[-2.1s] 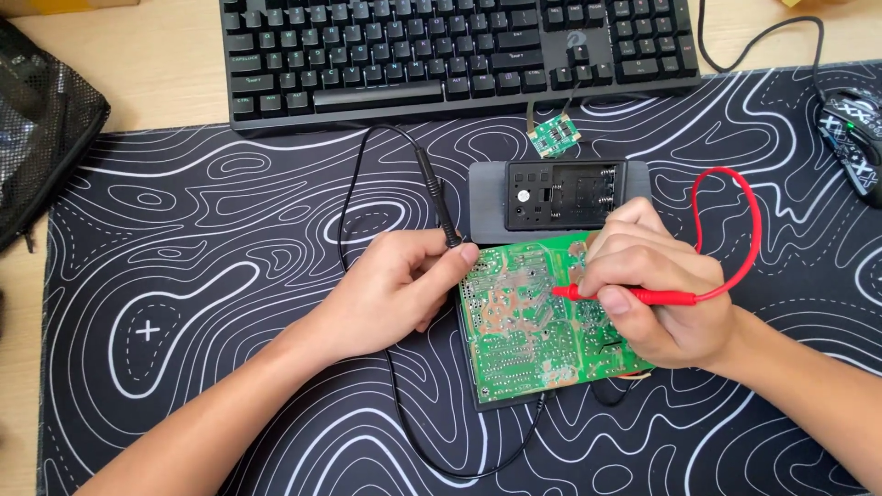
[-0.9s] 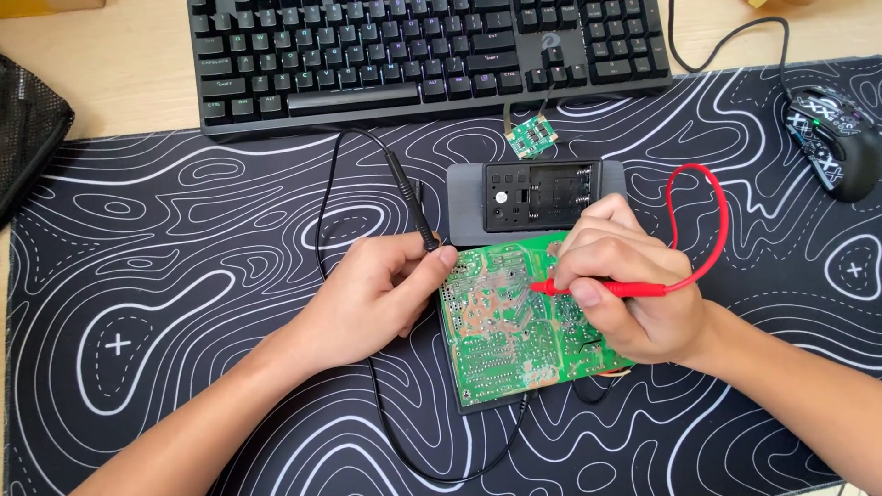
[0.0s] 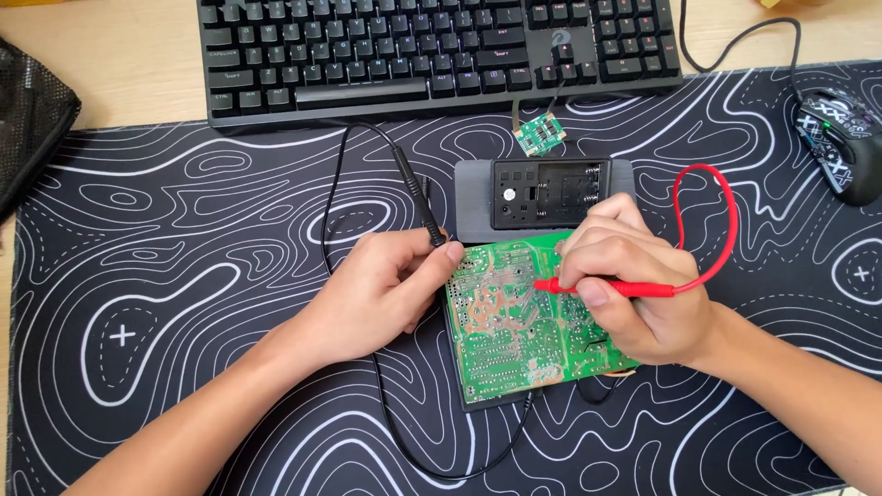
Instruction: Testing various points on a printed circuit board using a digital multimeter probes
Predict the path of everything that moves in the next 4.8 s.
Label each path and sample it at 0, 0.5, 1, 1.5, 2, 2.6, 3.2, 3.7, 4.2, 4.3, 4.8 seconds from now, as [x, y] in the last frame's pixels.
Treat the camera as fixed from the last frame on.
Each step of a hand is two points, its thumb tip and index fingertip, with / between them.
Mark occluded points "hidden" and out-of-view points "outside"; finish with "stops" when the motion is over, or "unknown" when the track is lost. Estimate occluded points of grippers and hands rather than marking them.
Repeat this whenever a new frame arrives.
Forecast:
red multimeter probe: [604, 288] [600, 287] [606, 290] [603, 290] [606, 291] [590, 300] [493, 343] [476, 327] [476, 318] [474, 316] [485, 329]
black multimeter probe: [418, 196] [415, 196] [416, 197] [414, 197] [414, 196] [434, 221] [443, 196] stops
left hand: [459, 251]/[421, 298] [459, 251]/[421, 298] [459, 250]/[420, 297] [458, 251]/[420, 298] [458, 249]/[421, 296] [487, 285]/[413, 318] [532, 337]/[502, 324] [514, 327]/[476, 323] [511, 320]/[480, 315] [508, 319]/[481, 311] [518, 328]/[490, 323]
right hand: [583, 284]/[567, 287] [580, 286]/[565, 287] [584, 284]/[570, 290] [584, 287]/[570, 289] [586, 287]/[570, 292] [555, 305]/[550, 300] [613, 283]/[574, 288] [608, 97]/[594, 71] [607, 257]/[618, 255] [598, 263]/[607, 260] [626, 271]/[631, 262]

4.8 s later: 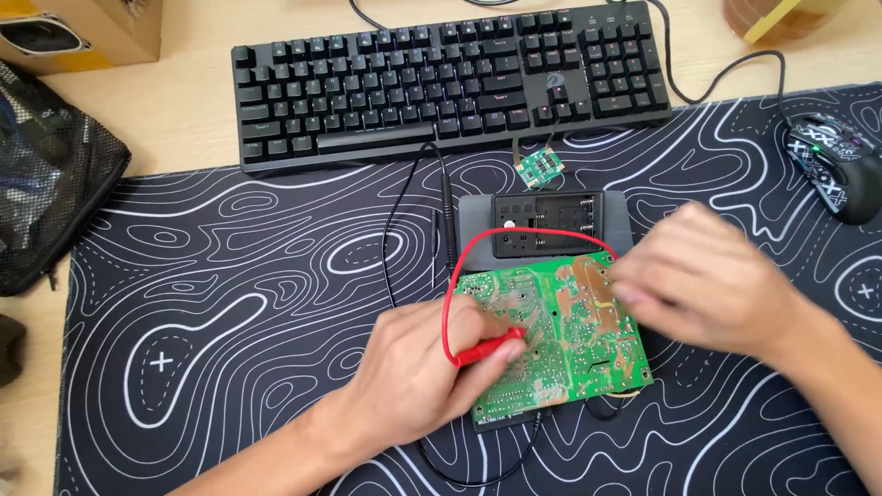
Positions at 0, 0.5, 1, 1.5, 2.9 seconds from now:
red multimeter probe: [488, 347] [500, 370] [499, 369] [501, 371] [492, 369]
left hand: [519, 345]/[493, 341] [532, 370]/[503, 362] [529, 368]/[498, 364] [530, 369]/[498, 366] [515, 344]/[485, 359]
right hand: [623, 290]/[629, 282] [811, 168]/[840, 107] [809, 168]/[835, 129] [809, 173]/[838, 130] [763, 195]/[789, 146]

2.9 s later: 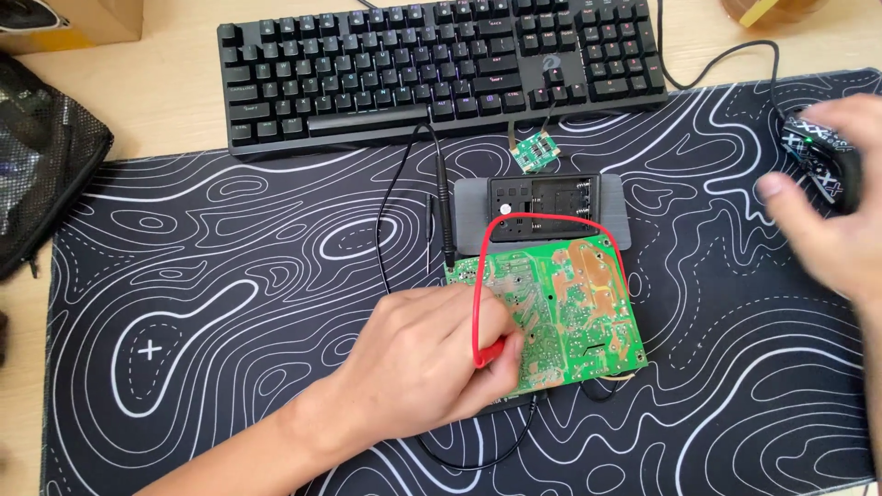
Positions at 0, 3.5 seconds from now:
black patterned computer mouse: [821, 158] [803, 160]
left hand: [514, 326]/[484, 342] [518, 319]/[505, 321]
right hand: [759, 180]/[785, 131] [712, 220]/[703, 188]

